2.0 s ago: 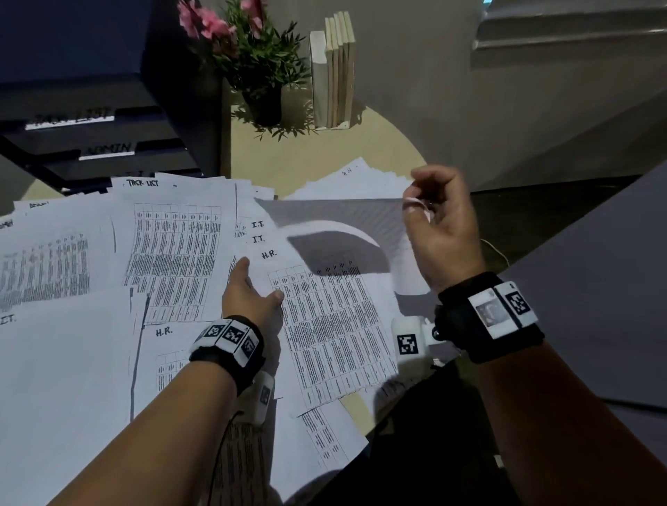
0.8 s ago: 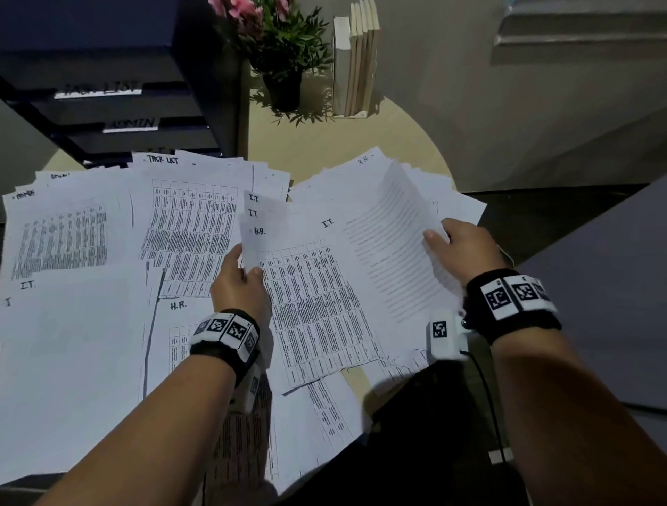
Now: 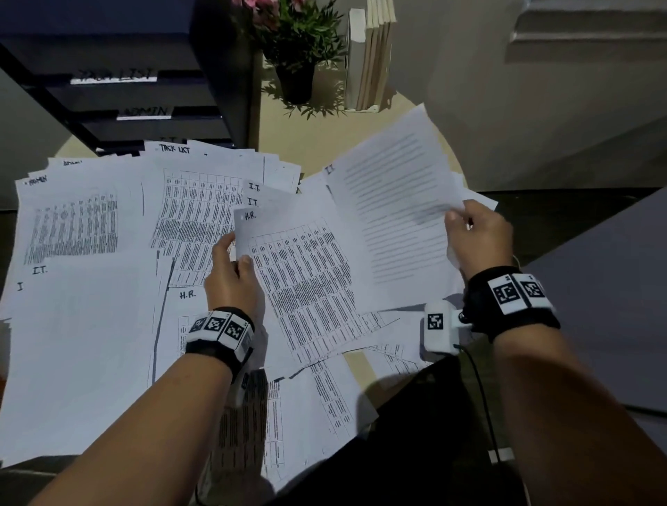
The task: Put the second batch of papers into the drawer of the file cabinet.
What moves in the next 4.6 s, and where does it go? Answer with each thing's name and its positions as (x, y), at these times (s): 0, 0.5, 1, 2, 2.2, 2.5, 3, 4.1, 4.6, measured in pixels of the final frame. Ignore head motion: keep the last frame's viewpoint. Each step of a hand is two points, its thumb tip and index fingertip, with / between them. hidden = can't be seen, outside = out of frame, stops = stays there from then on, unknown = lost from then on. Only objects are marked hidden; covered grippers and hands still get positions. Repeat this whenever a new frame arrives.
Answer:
I.T. sheet with dense text: (396, 209) (407, 184) (391, 162) (250, 184) (251, 197) (253, 183) (244, 206) (276, 182) (127, 191)
H.R. table sheet: (304, 284) (300, 294) (300, 293) (294, 277) (303, 282) (304, 281) (327, 351) (253, 295) (172, 418)
I.T. letter sheet with small table: hidden hidden hidden (398, 228) (398, 228) (389, 200) (313, 258) (331, 290) (211, 301)
left hand: (241, 255)/(234, 236) (219, 259)/(229, 273) (232, 269)/(237, 272) (238, 250)/(215, 258) (244, 262)/(228, 259) (240, 260)/(197, 218) (246, 237)/(260, 257) (244, 267)/(194, 214) (115, 296)/(30, 254)
right hand: (453, 215)/(454, 229) (464, 196)/(455, 194) (456, 170)/(446, 175) (419, 258)/(451, 245) (419, 265)/(445, 247) (443, 207)/(442, 206) (362, 319)/(346, 318) (381, 256)/(375, 240) (260, 269)/(259, 262)

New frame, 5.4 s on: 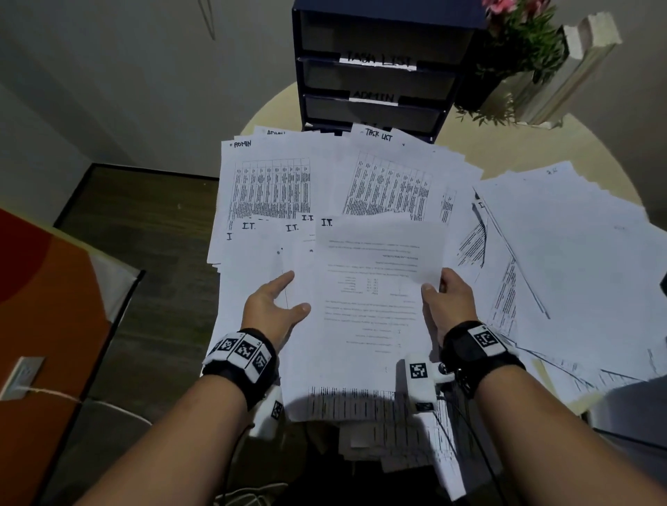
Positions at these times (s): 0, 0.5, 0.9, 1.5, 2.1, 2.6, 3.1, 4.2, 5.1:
I.T. sheet with dense text: (300, 245) (300, 243) (248, 219) (261, 244) (245, 225) (208, 220) (250, 273) (337, 298) (290, 300)
H.R. table sheet: (344, 407) (343, 416) (306, 409) (353, 421) (485, 452) (444, 335) stops
I.T. letter sheet with small table: (373, 303) (365, 306) (326, 300) (375, 308) (499, 322) (410, 265) hidden hidden hidden
Task List table sheet: hidden hidden (168, 189) (169, 223) (155, 195) (86, 219) (127, 260) (239, 278) (208, 160)
left hand: (307, 306)/(292, 273) (316, 292)/(295, 286) (207, 252)/(208, 227) (215, 279)/(212, 251) (206, 256)/(202, 225) (164, 265)/(148, 234) (190, 311)/(177, 285) (263, 310)/(248, 317) (153, 210)/(165, 180)
right hand: (428, 289)/(423, 276) (414, 290)/(411, 279) (386, 277)/(389, 283) (436, 288)/(429, 281) (567, 325)/(563, 311) (480, 227)/(479, 232) (334, 260)/(345, 241) (375, 284)/(371, 281) (328, 272)/(351, 231)

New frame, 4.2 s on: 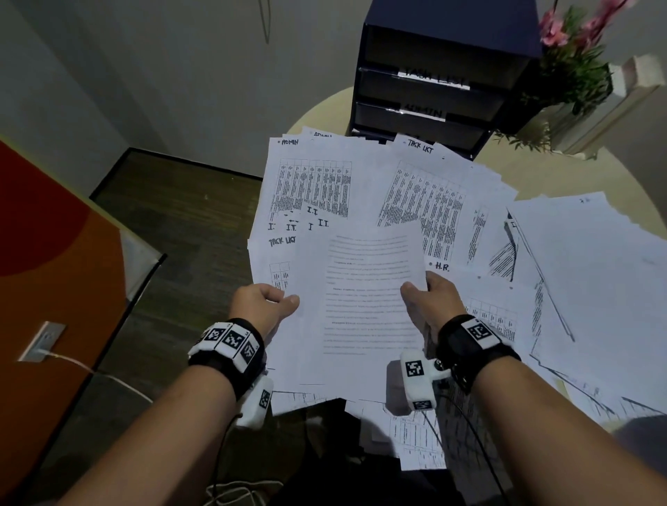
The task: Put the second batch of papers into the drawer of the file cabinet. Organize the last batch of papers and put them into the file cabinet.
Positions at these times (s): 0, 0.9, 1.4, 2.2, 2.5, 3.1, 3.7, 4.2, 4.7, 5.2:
I.T. sheet with dense text: (365, 297) (319, 294) (298, 276) stops
Task List table sheet: (277, 266) (280, 150) (451, 132) (436, 217) (433, 222) stops
blank sheet headed I.T.: hidden hidden hidden (603, 290) (603, 290) (603, 290) (624, 271) (643, 248) (590, 288) (538, 266)
small bunch of H.R. table sheets: hidden hidden hidden hidden hidden hidden hidden hidden (628, 264) (657, 294)
left hand: (298, 299)/(284, 304) (237, 187)/(250, 162) (373, 224)/(382, 188) (370, 294)/(377, 235) (369, 295)/(375, 242) (546, 292)/(525, 278) (572, 270)/(559, 257) (619, 308)/(622, 285) (592, 256)/(594, 239) (507, 252)/(501, 242)
right hand: (407, 287)/(404, 283) (363, 270)/(389, 233) (479, 195)/(483, 185) (478, 251)/(475, 246) (478, 253)/(502, 222) (643, 309)/(638, 299) (605, 336)/(612, 288) outside/(642, 268) outside outside

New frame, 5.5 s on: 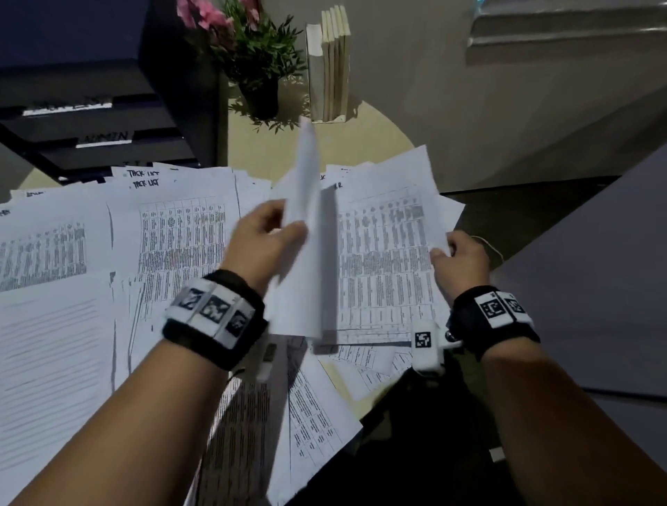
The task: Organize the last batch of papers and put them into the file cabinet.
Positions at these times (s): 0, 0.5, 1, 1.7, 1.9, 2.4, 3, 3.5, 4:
blank sheet headed I.T.: (300, 245) (330, 268) (374, 248) (354, 266) (340, 254) (300, 263) (283, 256) (276, 234) (236, 210)
small bunch of H.R. table sheets: (384, 250) (403, 281) (406, 294) (379, 276) (368, 284) (398, 212) (386, 273) (383, 272) (386, 258)
left hand: (302, 225)/(304, 212) (328, 301)/(303, 267) (394, 280)/(356, 253) (363, 238)/(362, 233) (369, 257)/(368, 248) (282, 267)/(238, 223) (302, 276)/(251, 229) (304, 275)/(280, 236) (274, 262)/(234, 222)
right hand: (437, 248)/(434, 247) (422, 280)/(422, 273) (395, 260)/(395, 251) (367, 252)/(354, 243) (350, 261)/(342, 248) (426, 227)/(417, 211) (426, 270)/(425, 260) (423, 272)/(421, 255) (430, 263)/(427, 252)

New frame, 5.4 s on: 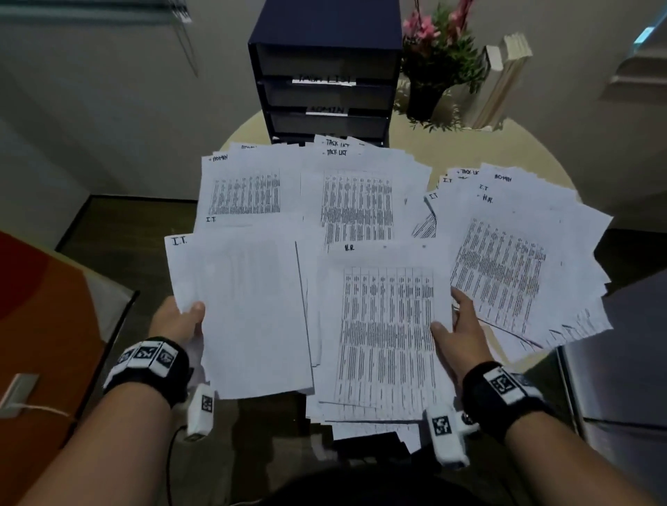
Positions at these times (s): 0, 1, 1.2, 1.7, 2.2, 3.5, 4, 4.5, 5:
blank sheet headed I.T.: (245, 311) (256, 287) (257, 292) (237, 281) stops
small bunch of H.R. table sheets: (388, 326) (398, 275) stops
stack of mixed labelled papers: (516, 256) (516, 256) (516, 256) (516, 256) (516, 256) (551, 177) (595, 137) (605, 154) (600, 195)
H.R. table sheet with a few pages beneath: (498, 271) (498, 271) (498, 271) (498, 271) (498, 271) (527, 221) (549, 193) (559, 201) (552, 224)
left hand: (201, 304)/(196, 300) (198, 273)/(188, 244) (193, 287)/(209, 270) (371, 223)/(364, 196) (462, 230)/(452, 233) (477, 204)/(468, 185) (493, 196)/(485, 177) (505, 186)/(506, 146) (503, 190)/(487, 168)
right hand: (435, 325)/(446, 288) (307, 300)/(295, 292) (301, 311)/(288, 296) (466, 255)/(467, 246) (564, 269)/(567, 272) (592, 204)/(595, 189) (617, 205)/(621, 213) (622, 197)/(655, 160) (617, 203)/(641, 172)

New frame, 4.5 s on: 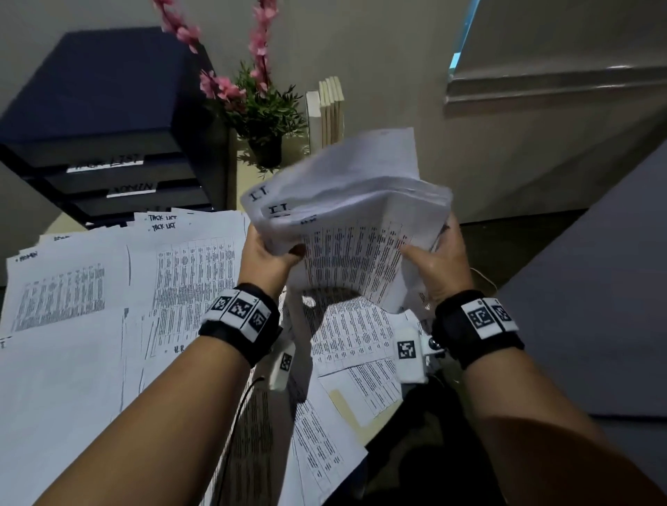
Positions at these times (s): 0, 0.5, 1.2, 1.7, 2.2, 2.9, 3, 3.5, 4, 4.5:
stack of mixed labelled papers: (349, 224) (362, 261) (354, 295) (346, 229) stops
H.R. table sheet with a few pages beneath: (352, 261) (362, 279) (352, 335) (378, 323) (383, 324) (378, 332) (377, 329) (376, 313) (276, 268) (167, 377)
left hand: (304, 252)/(287, 215) (307, 254)/(289, 233) (311, 316)/(303, 311) (314, 302)/(312, 296) (310, 301)/(302, 291) (316, 296)/(296, 278) (315, 293)/(280, 261) (339, 288)/(332, 281) (224, 305)/(220, 298) (67, 404)/(88, 413)
right hand: (403, 249)/(421, 208) (412, 248)/(425, 215) (399, 304)/(414, 301) (414, 297)/(414, 282) (418, 297)/(415, 281) (417, 296)/(414, 282) (417, 297)/(415, 283) (419, 290)/(424, 275) (320, 265)/(332, 251) (227, 354)/(229, 350)

